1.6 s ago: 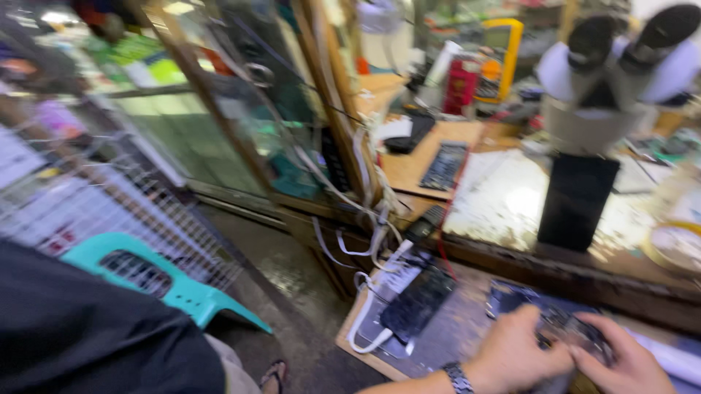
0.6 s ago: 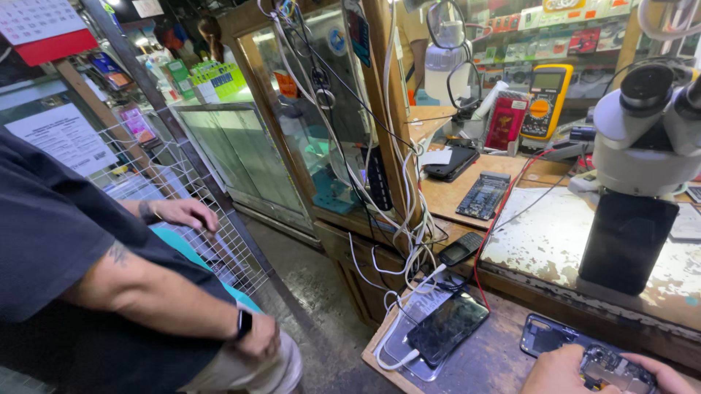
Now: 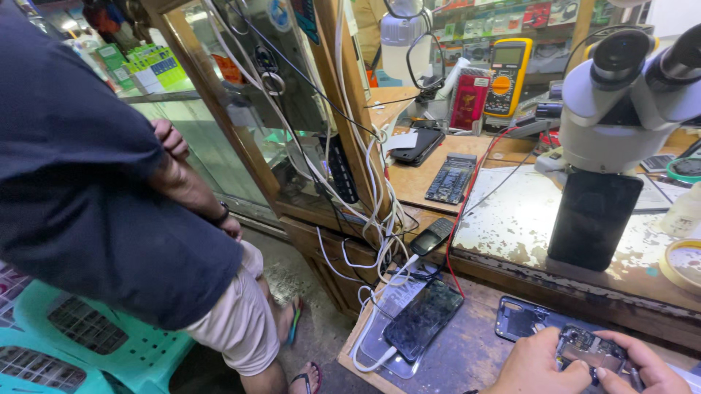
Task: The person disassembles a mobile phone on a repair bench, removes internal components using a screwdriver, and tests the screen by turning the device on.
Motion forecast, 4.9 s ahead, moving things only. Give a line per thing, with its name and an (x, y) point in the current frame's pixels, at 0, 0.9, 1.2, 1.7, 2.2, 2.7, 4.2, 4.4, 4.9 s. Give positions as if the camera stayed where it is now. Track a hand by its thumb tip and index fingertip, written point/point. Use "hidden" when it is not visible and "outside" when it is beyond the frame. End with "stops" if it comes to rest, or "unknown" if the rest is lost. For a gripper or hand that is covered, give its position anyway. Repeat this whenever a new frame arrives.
Redmi smartphone with its back removed: (592, 361) (565, 340) outside outside outside (629, 381) (597, 377) (595, 377) (601, 379)
left hand: (583, 365)/(575, 354) (568, 328)/(576, 310) (623, 381)/(633, 363) (624, 384)/(634, 370) (626, 382)/(627, 362) outside/(613, 340) (558, 334)/(626, 389) (557, 334)/(623, 390) (563, 337)/(633, 392)
right hand: (595, 367)/(595, 334) (594, 340)/(585, 297) (638, 386)/(639, 349) (644, 392)/(639, 359) (641, 390)/(638, 361) (681, 388)/(674, 363) outside outside outside

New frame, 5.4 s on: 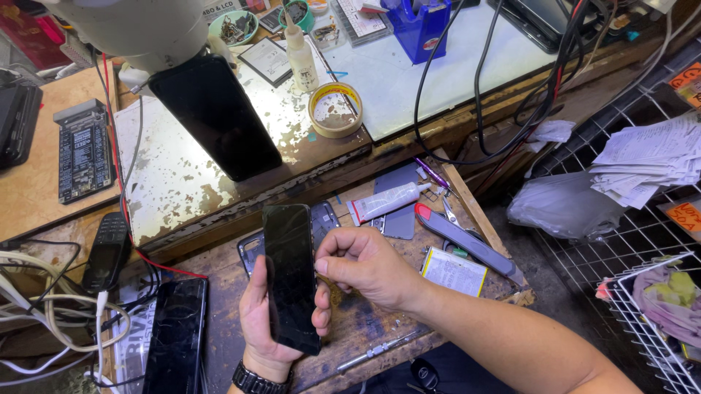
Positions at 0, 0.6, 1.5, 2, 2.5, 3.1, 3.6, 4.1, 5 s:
right hand: (320, 264)/(322, 268) (323, 263)/(325, 265) (328, 254)/(331, 258) stops

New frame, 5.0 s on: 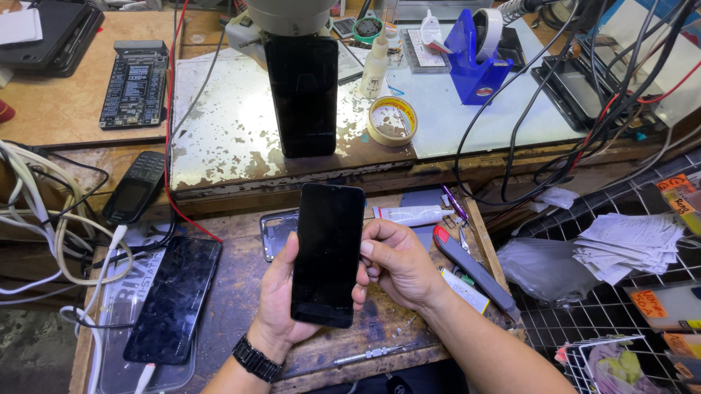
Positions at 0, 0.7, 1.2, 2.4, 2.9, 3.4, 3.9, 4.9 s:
Redmi smartphone with its back removed: (328, 255) (327, 255) (327, 255) (327, 258) (326, 255) (312, 240) (297, 232) (283, 224)
left hand: (288, 233)/(355, 241) (288, 234)/(356, 243) (288, 234)/(356, 243) (288, 233)/(356, 243) (288, 233)/(354, 244) (271, 230)/(335, 227) (257, 228)/(315, 215) (237, 226)/(305, 209)
right hand: (364, 243)/(365, 248) (364, 245)/(365, 249) (365, 244)/(365, 249) (364, 247)/(365, 251) (363, 245)/(364, 250) (365, 238)/(360, 225) (347, 267)/(337, 248) (325, 284)/(328, 264)

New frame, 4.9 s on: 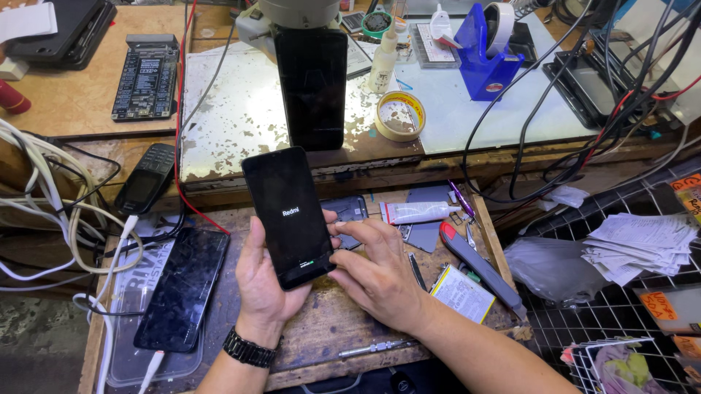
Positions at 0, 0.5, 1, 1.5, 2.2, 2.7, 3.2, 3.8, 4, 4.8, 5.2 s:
Redmi smartphone with its back removed: (290, 218) (290, 218) (297, 220) (303, 222) (319, 227) (337, 242) (350, 257) (306, 239) (257, 256) (312, 316) (307, 322)
black motherboard cover plate: (350, 214) (350, 214) (350, 214) (350, 214) (350, 214) (350, 214) (350, 214) (350, 214) (350, 214) (350, 214) (304, 262)
left hand: (245, 219)/(312, 203) (246, 221)/(307, 202) (265, 224)/(311, 206) (284, 229)/(311, 209) (282, 226)/(328, 212) (302, 235)/(344, 223) (324, 252)/(364, 233) (283, 259)/(300, 217) (230, 268)/(285, 234) (310, 351)/(309, 302) (310, 353)/(308, 306)
right hand: (331, 278)/(334, 257) (332, 278)/(331, 257) (326, 293)/(325, 265) (324, 300)/(325, 281) (337, 278)/(339, 255) (360, 238)/(377, 189) (384, 207)/(369, 203) (380, 201)/(371, 191) (366, 225)/(360, 215) (371, 299)/(369, 287) (337, 272)/(330, 245)

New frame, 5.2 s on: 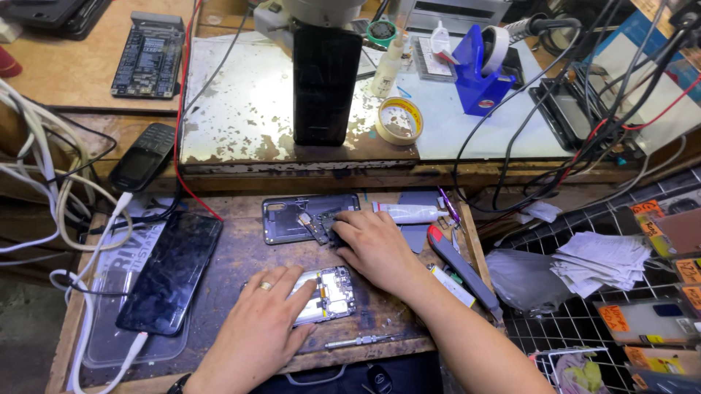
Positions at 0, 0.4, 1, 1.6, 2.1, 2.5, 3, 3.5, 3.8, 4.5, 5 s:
Redmi smartphone with its back removed: (309, 297) (309, 290) (306, 293) (305, 292) (303, 291) (303, 292) (314, 293) (302, 286) (281, 282) (268, 279) (272, 284)
black motherboard cover plate: (332, 224) (366, 200) (363, 264) (365, 270) (346, 271) (355, 274) (393, 223) (392, 211) (396, 214) (391, 214) (391, 220)
left hand: (310, 327)/(311, 281) (311, 318)/(311, 277) (321, 317)/(325, 276) (321, 321)/(323, 286) (326, 324)/(320, 279) (331, 320)/(330, 272) (308, 326)/(309, 282) (300, 314)/(284, 279) (251, 276)/(295, 259) (223, 272)/(286, 256) (255, 302)/(273, 252)
right hand: (339, 252)/(335, 225) (379, 212)/(378, 202) (371, 298)/(366, 278) (376, 298)/(378, 283) (352, 312)/(348, 293) (355, 312)/(352, 292) (377, 250)/(375, 235) (364, 238)/(364, 225) (366, 237)/(366, 224) (362, 238)/(362, 228) (325, 252)/(330, 236)

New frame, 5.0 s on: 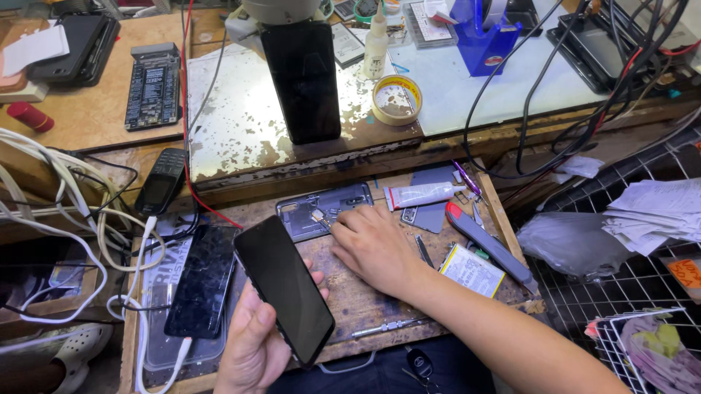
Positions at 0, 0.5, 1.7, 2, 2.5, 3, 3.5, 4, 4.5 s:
Redmi smartphone with its back removed: (284, 289) (273, 300) (276, 291) (282, 288) (292, 288) (288, 291) (286, 294) (273, 291) (282, 256)
narrow black speaker module: (323, 220) (323, 220) (334, 214) (334, 216) (330, 211) (345, 207) (354, 198) (341, 201) (347, 284)
left hand: (264, 308)/(285, 257) (241, 322)/(287, 263) (269, 312)/(277, 253) (289, 307)/(276, 254) (300, 304)/(284, 253) (289, 304)/(282, 254) (286, 318)/(281, 266) (261, 299)/(273, 252) (289, 254)/(266, 241)
right hand: (337, 251)/(338, 234) (336, 245)/(333, 236) (351, 216)/(344, 205) (351, 213)/(348, 207) (351, 212)/(342, 206) (343, 211)/(342, 203) (341, 202)/(341, 193) (323, 211)/(327, 204) (328, 283)/(316, 264)

